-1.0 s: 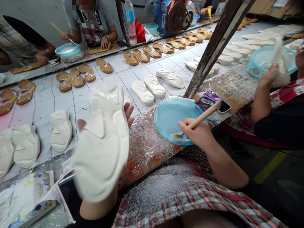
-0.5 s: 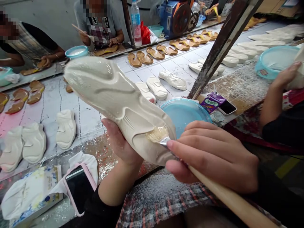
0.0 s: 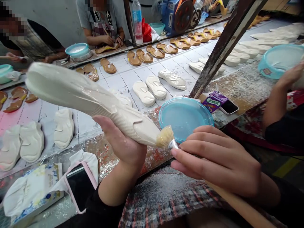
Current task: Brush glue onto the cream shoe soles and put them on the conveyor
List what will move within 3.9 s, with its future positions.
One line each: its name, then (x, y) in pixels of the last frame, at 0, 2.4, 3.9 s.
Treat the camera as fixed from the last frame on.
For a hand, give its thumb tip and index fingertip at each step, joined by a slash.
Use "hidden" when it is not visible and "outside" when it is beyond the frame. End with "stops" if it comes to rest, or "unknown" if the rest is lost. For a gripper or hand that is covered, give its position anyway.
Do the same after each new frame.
wooden-handled glue brush: (216, 189) (207, 121) (249, 160)
cream shoe sole: (97, 101) (73, 122) (73, 122)
cream shoe sole: (143, 93) (135, 96) (137, 109)
left hand: (96, 116)/(96, 101) (138, 90)/(139, 91) (111, 109)/(148, 104)
right hand: (170, 159)/(174, 156) (180, 124)/(187, 131) (200, 167)/(193, 163)

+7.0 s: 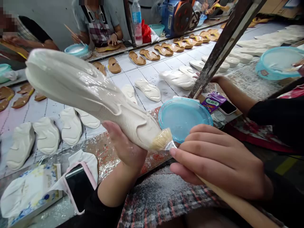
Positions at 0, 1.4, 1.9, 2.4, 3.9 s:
wooden-handled glue brush: (214, 189) (249, 179) (229, 140) (208, 120) (234, 191)
cream shoe sole: (95, 98) (132, 120) (108, 111) (97, 107) (97, 107)
cream shoe sole: (129, 94) (129, 94) (129, 94) hidden (139, 111)
left hand: (97, 120)/(92, 100) (106, 108)/(135, 95) (96, 111)/(107, 102) unknown
right hand: (171, 166)/(172, 162) (195, 175)/(179, 168) (177, 139)/(178, 141) (181, 122)/(186, 130) (189, 174)/(187, 171)

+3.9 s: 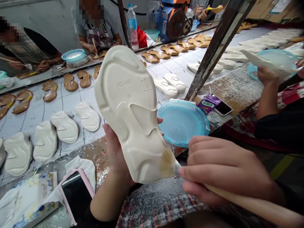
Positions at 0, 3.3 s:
wooden-handled glue brush: (228, 195) (207, 191)
cream shoe sole: (133, 117) (90, 111)
left hand: (103, 121)/(151, 113) (89, 125)/(89, 102)
right hand: (184, 179)/(183, 176) (170, 170)/(170, 165)

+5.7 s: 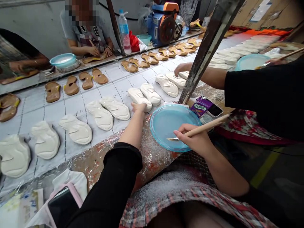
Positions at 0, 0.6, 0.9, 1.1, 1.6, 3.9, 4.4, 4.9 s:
wooden-handled glue brush: (200, 129) (226, 136) (220, 176) (217, 207) (230, 179) (192, 127) (199, 207) (207, 205)
cream shoe sole: hidden (130, 125) (142, 121) (128, 124) (120, 119) (100, 148) (115, 125) (87, 118)
right hand: (173, 131)/(180, 138) (175, 142)/(178, 142) (154, 163)/(155, 161) (159, 180)/(164, 178) (182, 187)/(180, 179) (171, 130)/(180, 139) (156, 199)/(158, 175) (166, 181)/(169, 176)

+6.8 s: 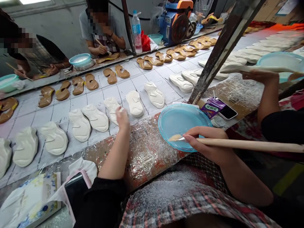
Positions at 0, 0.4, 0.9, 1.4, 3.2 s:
wooden-handled glue brush: (235, 144) (217, 132) (209, 128) (237, 170) (250, 158)
cream shoe sole: (135, 103) (138, 101) (137, 122) (155, 116) (156, 132)
left hand: (123, 106)/(123, 107) (137, 99)/(138, 98) (122, 118)/(145, 115) (131, 132)/(144, 124) (144, 133)/(160, 129)
right hand: (184, 137)/(184, 141) (184, 131)/(188, 138) (183, 130)/(191, 140) (172, 156)/(169, 152) (200, 141)/(197, 133)

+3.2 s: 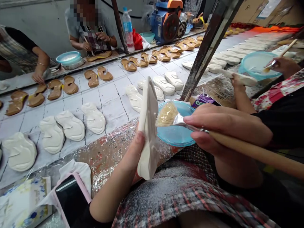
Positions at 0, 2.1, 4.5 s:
wooden-handled glue brush: (230, 144) (201, 187) (232, 141)
cream shoe sole: (149, 129) hidden (97, 117)
right hand: (188, 133)/(185, 125) (164, 166)/(165, 163) (187, 136)/(186, 139)

